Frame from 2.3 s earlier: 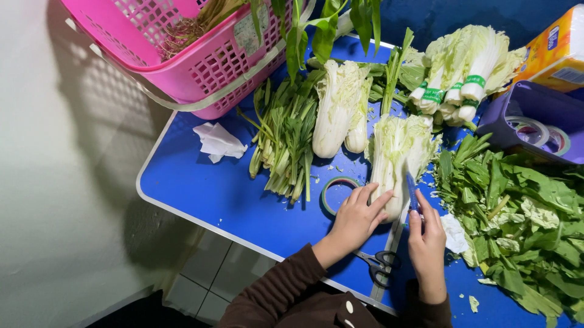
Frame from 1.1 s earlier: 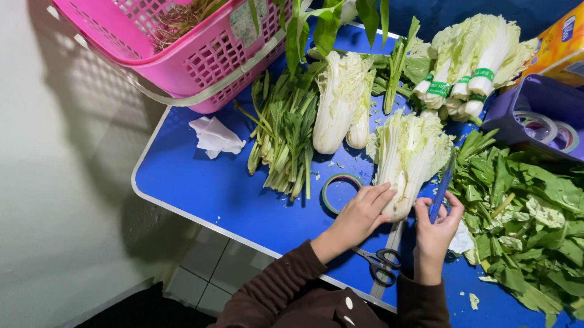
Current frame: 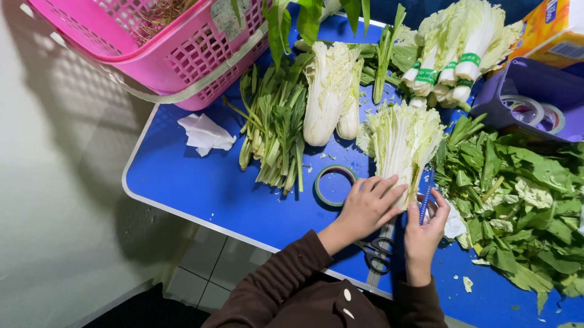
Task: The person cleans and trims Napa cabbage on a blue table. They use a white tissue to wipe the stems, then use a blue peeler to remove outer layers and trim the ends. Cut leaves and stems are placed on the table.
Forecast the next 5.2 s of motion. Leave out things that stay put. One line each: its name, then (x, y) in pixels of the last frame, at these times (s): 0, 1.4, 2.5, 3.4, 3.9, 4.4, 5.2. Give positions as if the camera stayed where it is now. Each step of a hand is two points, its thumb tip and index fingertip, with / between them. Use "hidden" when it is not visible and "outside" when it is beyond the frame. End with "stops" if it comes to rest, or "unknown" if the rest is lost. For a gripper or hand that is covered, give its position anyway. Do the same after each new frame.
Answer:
large pale Napa cabbage head: (402, 153) (401, 146) (404, 144) (404, 144) (404, 144) (404, 144) (388, 156)
blue utility cutter: (425, 200) (431, 197) hidden hidden hidden hidden (397, 189)
left hand: (401, 209)/(405, 186) (411, 188)/(404, 187) (517, 166)/(572, 151) (513, 172)/(566, 167) (509, 194)/(506, 177) (469, 179)/(522, 165) (283, 145)/(278, 136)
right hand: (416, 203)/(432, 191) (410, 202)/(432, 190) (418, 195)/(439, 185) (413, 194)/(430, 184) (411, 190)/(425, 181) (409, 197)/(423, 189) (360, 203)/(403, 168)

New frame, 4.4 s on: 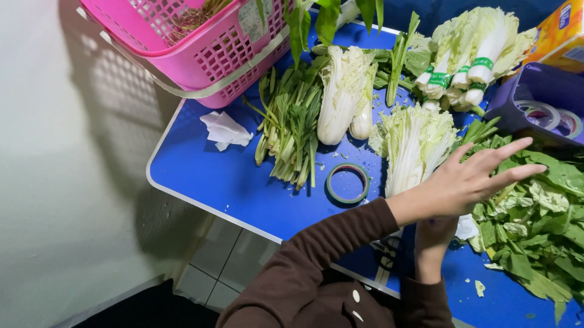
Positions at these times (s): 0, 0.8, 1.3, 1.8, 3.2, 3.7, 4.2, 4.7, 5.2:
large pale Napa cabbage head: (413, 149) (399, 158) (416, 155) (393, 122) stops
blue utility cutter: hidden (404, 180) (439, 192) (401, 153) (379, 200) stops
small bunch of leafy green stalks: hidden hidden hidden (285, 143) (371, 172) (369, 179) (391, 185) (389, 187) (410, 188)
left hand: (480, 182)/(532, 167) (298, 143)/(293, 135) (291, 143)/(285, 135) (300, 147)/(287, 147) (371, 196)/(362, 177) (370, 208)/(365, 190) (356, 192)/(353, 193) (312, 184)/(312, 183) (307, 163)/(313, 154)
right hand: (420, 199)/(434, 192) (370, 202)/(414, 169) (397, 200)/(447, 181) (377, 170)/(407, 147) (374, 211)/(372, 197) (365, 227)/(369, 202) (377, 217)/(392, 202) (376, 218)/(390, 202) (393, 219)/(409, 203)

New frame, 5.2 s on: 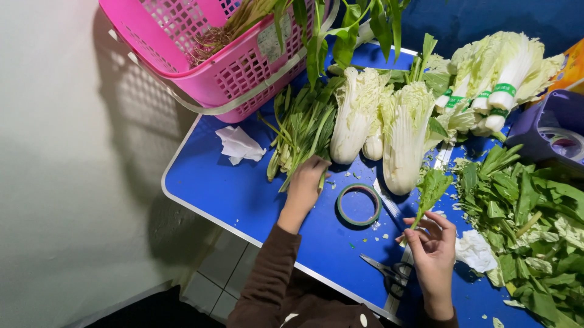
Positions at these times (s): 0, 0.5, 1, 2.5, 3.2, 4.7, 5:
small bunch of leafy green stalks: (427, 200) (433, 198) (474, 189) (453, 163) (447, 180) (412, 207) (409, 224)
branched pale green stalk without leaves: hidden hidden hidden hidden (333, 141) (388, 147) (396, 148)
left hand: (323, 171)/(328, 162) (300, 143)/(303, 143) (436, 153)/(432, 137) (453, 171)/(455, 159) (347, 144)/(332, 139) (357, 114)/(360, 116) (370, 114)/(371, 115)
right hand: (408, 230)/(425, 215) (413, 229)/(426, 214) (463, 187)/(476, 183) (448, 176)/(461, 163) (453, 176)/(460, 167) (423, 206)/(416, 199) (428, 213)/(419, 202)

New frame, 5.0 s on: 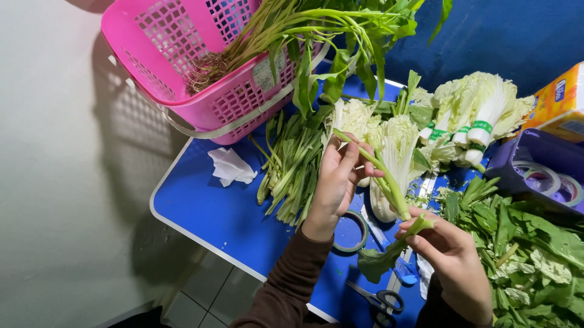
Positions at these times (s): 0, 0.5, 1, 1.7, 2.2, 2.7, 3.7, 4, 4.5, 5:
small bunch of leafy green stalks: (392, 250) (399, 239) (438, 223) (502, 251) (453, 244) (442, 241) (451, 242) (452, 243) (453, 243) (450, 251)
branched pale green stalk without leaves: (380, 176) (389, 176) (405, 169) (422, 160) (468, 152) (494, 169) (460, 170) (478, 170) (495, 167) outside
left hand: (356, 143)/(357, 144) (402, 172)/(357, 121) (413, 195)/(416, 173) (381, 151)/(388, 148) (411, 176)/(417, 169) (440, 204)/(457, 197) (440, 207)/(421, 199) (445, 217)/(433, 204) (451, 208)/(430, 199) (528, 249)/(516, 231)
right hand: (410, 240)/(402, 227) (418, 235)/(412, 227) (464, 213)/(465, 207) (528, 249)/(534, 237) (472, 236)/(471, 226) (454, 241)/(455, 226) (460, 242)/(462, 239) (455, 246)/(457, 238) (455, 250)/(459, 237) (450, 258)/(447, 243)

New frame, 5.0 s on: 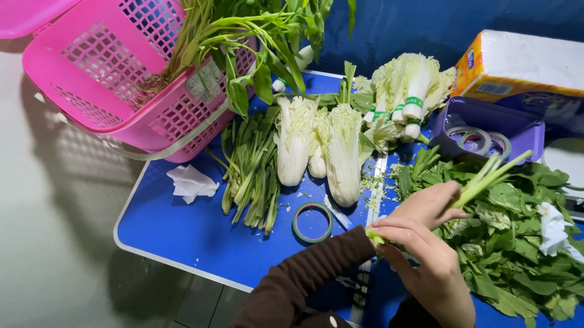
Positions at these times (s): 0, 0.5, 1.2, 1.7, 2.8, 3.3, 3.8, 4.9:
small bunch of leafy green stalks: (377, 239) (399, 239) (375, 227) (376, 231) (370, 215) (372, 206) (368, 210) (365, 224)
branched pale green stalk without leaves: (485, 179) (489, 215) stops
left hand: (466, 217)/(454, 203) (402, 197)/(406, 173) (238, 198)/(229, 193) (224, 181)/(219, 182) (361, 212)/(380, 188) (375, 213)/(378, 185) (372, 208)/(379, 190) (224, 184)/(228, 151)
right hand: (378, 245)/(372, 231) (402, 246)/(399, 232) (379, 237)/(381, 219) (378, 238)/(380, 220) (370, 219)/(386, 206) (365, 214)/(376, 209) (365, 218)/(395, 209) (382, 211)/(387, 203)

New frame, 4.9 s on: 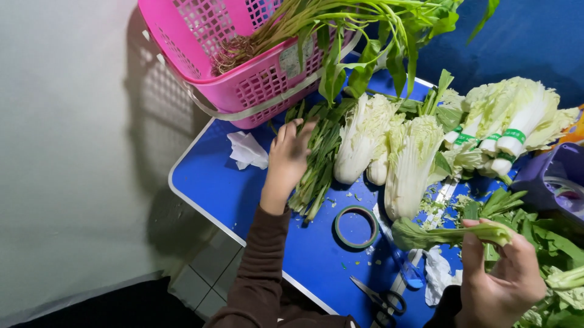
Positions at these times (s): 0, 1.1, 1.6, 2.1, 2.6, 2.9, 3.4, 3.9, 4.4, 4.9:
small bunch of leafy green stalks: (447, 235) (455, 240) (468, 232) (464, 231) (468, 230) (470, 231) (475, 227) (464, 232) (469, 229) (460, 221)
left hand: (296, 152)/(312, 122) (445, 212)/(442, 198) (477, 226)/(478, 217) (469, 214)/(474, 211) (466, 219)/(485, 211) (465, 220)/(489, 213) (469, 221)/(482, 208) (452, 215)/(474, 206) (482, 243)/(492, 236) (472, 220)/(481, 217)
right hand: (472, 228)/(482, 222) (475, 236)/(487, 228) (461, 237)/(493, 221) (461, 237)/(495, 224) (456, 239)/(490, 225) (456, 240)/(486, 226) (476, 233)/(489, 215) (465, 228)/(482, 212) (468, 221)/(486, 211) (480, 237)/(483, 216)

